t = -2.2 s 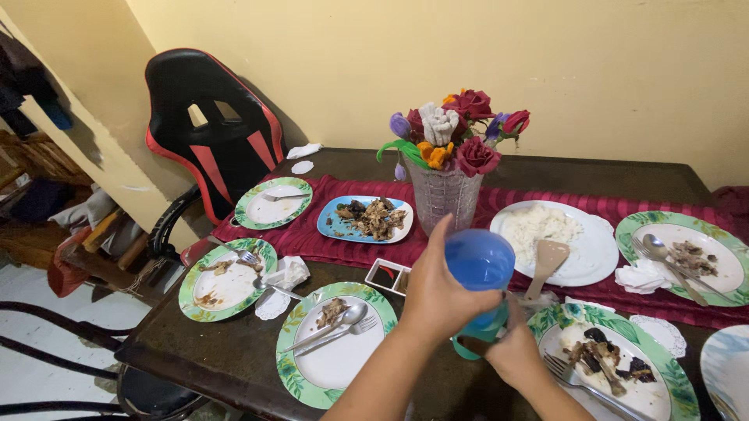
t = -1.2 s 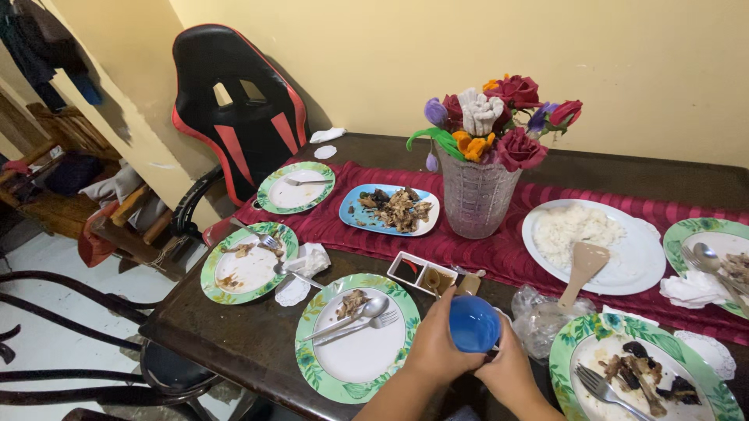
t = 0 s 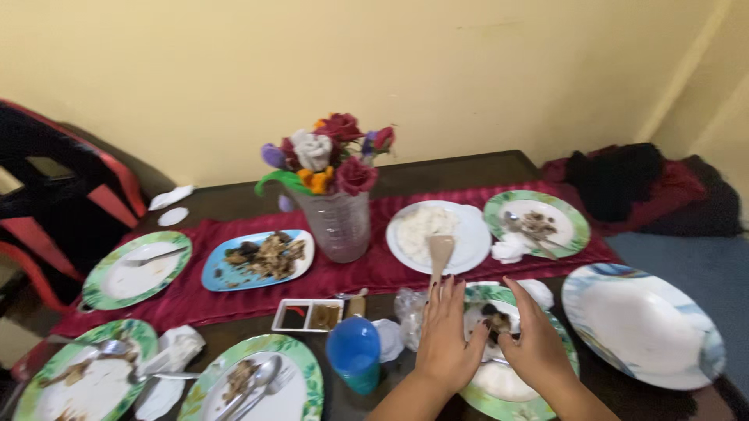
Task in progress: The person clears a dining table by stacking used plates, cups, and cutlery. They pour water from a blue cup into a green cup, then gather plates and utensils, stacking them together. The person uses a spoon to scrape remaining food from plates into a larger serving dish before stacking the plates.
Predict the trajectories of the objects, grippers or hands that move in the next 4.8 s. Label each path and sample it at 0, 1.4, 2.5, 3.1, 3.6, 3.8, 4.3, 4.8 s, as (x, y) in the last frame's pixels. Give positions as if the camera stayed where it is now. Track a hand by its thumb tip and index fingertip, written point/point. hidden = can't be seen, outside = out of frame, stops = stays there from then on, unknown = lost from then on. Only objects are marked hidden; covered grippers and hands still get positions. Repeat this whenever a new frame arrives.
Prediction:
metal fork: (491, 359) (501, 360) (625, 311) (633, 279) stops
left hand: (483, 327)/(457, 282) (494, 372)/(476, 330) (597, 341)/(583, 305) (607, 333)/(591, 294) (567, 282)/(550, 249) (545, 261)/(527, 231) (526, 245)/(512, 223) (521, 262)/(515, 244)
right hand: (502, 335)/(509, 279) (511, 378)/(511, 365) (623, 351)/(625, 346) (609, 336)/(617, 297) (576, 284)/(586, 249) (554, 259)/(562, 227) (535, 241)/(538, 215) (532, 246)/(532, 240)

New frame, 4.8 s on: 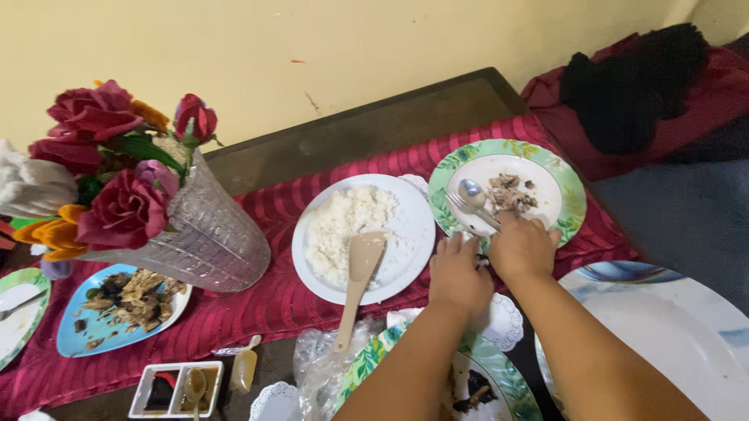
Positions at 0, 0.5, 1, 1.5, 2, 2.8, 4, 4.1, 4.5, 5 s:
metal spoon and fork pair: (479, 207) (498, 219) (570, 295) (612, 368) (623, 371) (640, 395) stops
left hand: (481, 271)/(474, 240) (496, 272)/(478, 225) (538, 356)/(510, 293) outside/(530, 378) outside/(544, 377) (419, 407)/(379, 332) outside outside outside outside
right hand: (501, 238)/(503, 226) (515, 257)/(521, 243) (603, 355)/(607, 323) outside/(655, 397) outside/(660, 409) (446, 363)/(470, 284) outside outside outside outside

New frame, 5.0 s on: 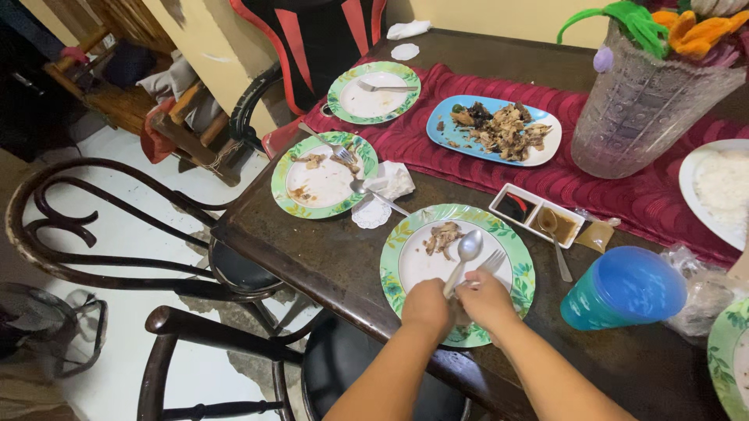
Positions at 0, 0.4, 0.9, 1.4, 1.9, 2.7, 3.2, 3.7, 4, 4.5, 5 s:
metal spoon and fork pair: (468, 268) (469, 265) (510, 218) outside outside outside outside outside outside hidden hidden
left hand: (451, 305)/(445, 298) (474, 315)/(456, 304) (536, 286)/(515, 267) outside/(727, 264) outside outside outside outside outside (435, 326)/(407, 257) (327, 288)/(305, 235)
right hand: (459, 288)/(465, 279) (466, 287)/(480, 274) (517, 241)/(511, 227) outside outside outside outside outside outside (492, 295)/(525, 239) (365, 264)/(387, 214)

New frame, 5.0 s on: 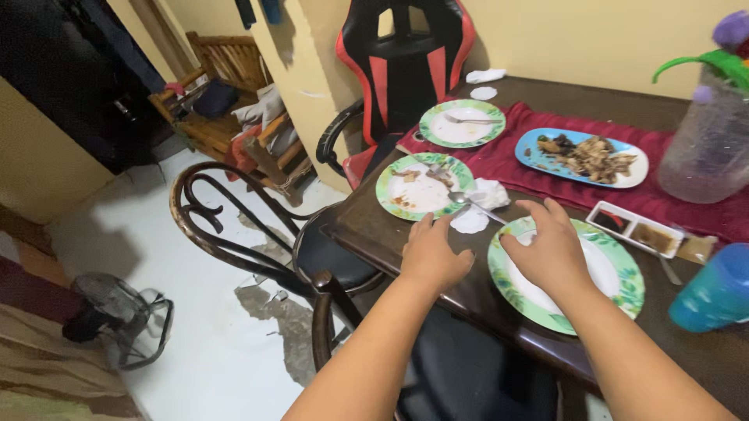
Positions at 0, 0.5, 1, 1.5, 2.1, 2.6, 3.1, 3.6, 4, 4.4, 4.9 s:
metal fork: (431, 165) (431, 165) (431, 165) (431, 165) (431, 165) (431, 165) (432, 174) (425, 166) (436, 192) (428, 199) (418, 183)
metal spoon: (474, 205) (474, 205) (474, 205) (474, 205) (474, 205) (474, 205) (475, 211) (473, 197) (470, 205) (458, 219) (434, 190)
left hand: (470, 257)/(447, 216) (418, 235)/(407, 198) (373, 234)/(373, 200) (393, 215)/(396, 188) (414, 198)/(421, 177) (420, 180)/(424, 163) (410, 174)/(417, 169) (409, 173)/(410, 170) (428, 206)/(431, 201) (418, 213)/(422, 212) (408, 200)/(414, 195)
right hand: (503, 240)/(520, 202) (443, 228)/(463, 197) (410, 234)/(431, 203) (422, 211)/(441, 185) (425, 200)/(439, 176) (449, 200)/(458, 186) (479, 217)/(489, 210) (475, 214)/(489, 190) (457, 214)/(480, 207) (440, 223)/(460, 226) (423, 202)/(444, 207)

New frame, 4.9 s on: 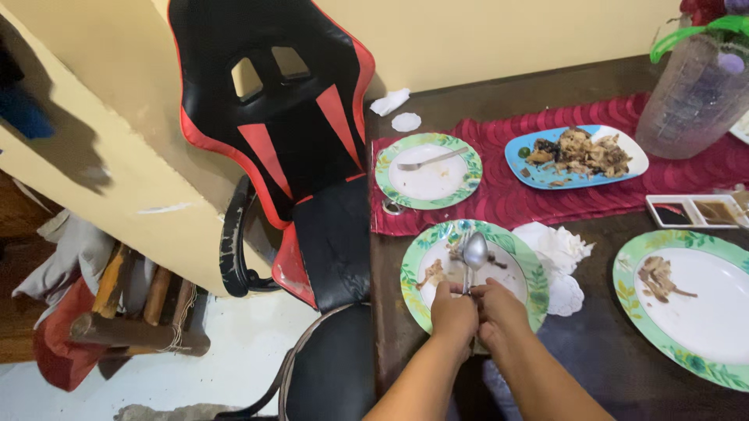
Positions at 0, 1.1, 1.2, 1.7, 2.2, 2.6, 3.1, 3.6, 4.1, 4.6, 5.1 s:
metal fork: (462, 271) (407, 196) (404, 192) (403, 190) (404, 191) (408, 190) (426, 213) (434, 245) (459, 247) (591, 276) outside
metal spoon: (472, 265) (419, 195) (416, 192) (413, 187) (414, 188) (418, 189) (438, 212) (444, 248) (471, 249) (601, 281) outside
metal fork: (431, 159) (431, 159) (431, 159) (431, 159) (426, 177) (427, 176) (449, 221) (450, 250) (476, 251) (614, 285) outside
left hand: (469, 304)/(467, 290) (413, 221)/(411, 214) (411, 216)/(410, 210) (411, 207)/(409, 202) (412, 208)/(410, 203) (417, 210)/(414, 205) (435, 236)/(432, 231) (441, 278)/(437, 268) (467, 290)/(462, 274) (602, 330)/(590, 310) outside
right hand: (474, 290)/(487, 277) (435, 186)/(441, 174) (436, 182)/(441, 170) (428, 178)/(424, 161) (440, 180)/(437, 179) (430, 187)/(437, 190) (448, 225)/(450, 225) (446, 272)/(442, 265) (472, 284)/(461, 277) (612, 322)/(592, 306) outside

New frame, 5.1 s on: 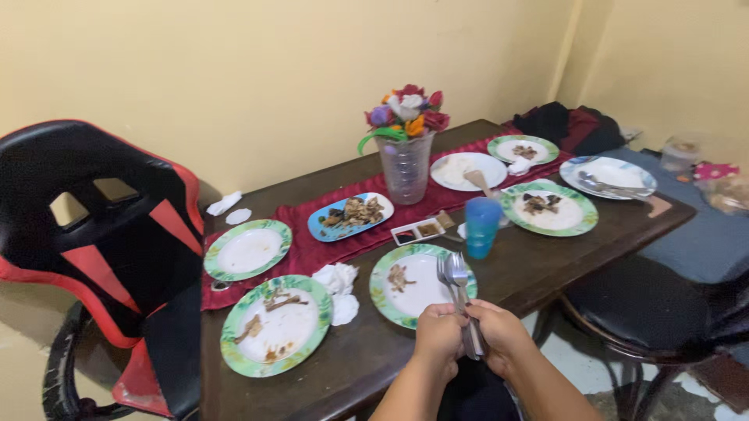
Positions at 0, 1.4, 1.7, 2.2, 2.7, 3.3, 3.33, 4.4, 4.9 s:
metal fork: (454, 292) (600, 242) (600, 220) (585, 199) (578, 186) (577, 189) (576, 191) (586, 197) (586, 197)
metal spoon: (459, 292) (605, 242) (607, 221) (590, 200) (582, 185) (580, 188) (579, 189) (588, 194) (588, 194)
metal fork: (463, 292) (634, 232) (631, 210) (605, 189) (591, 176) (586, 180) (585, 182) (591, 191) (591, 191)
left hand: (465, 316)/(458, 307) (632, 253)/(622, 247) (628, 230)/(619, 225) (610, 205)/(599, 200) (601, 188)/(591, 186) (595, 190)/(588, 189) (594, 190)/(588, 189) (552, 180)/(543, 180) (508, 204)/(499, 204)
right hand: (467, 306)/(455, 304) (635, 243)/(616, 243) (636, 220)/(618, 220) (612, 197)/(598, 198) (601, 177)/(589, 181) (596, 179)/(586, 185) (594, 180)/(585, 186) (565, 171)/(560, 165) (538, 187)/(531, 183)

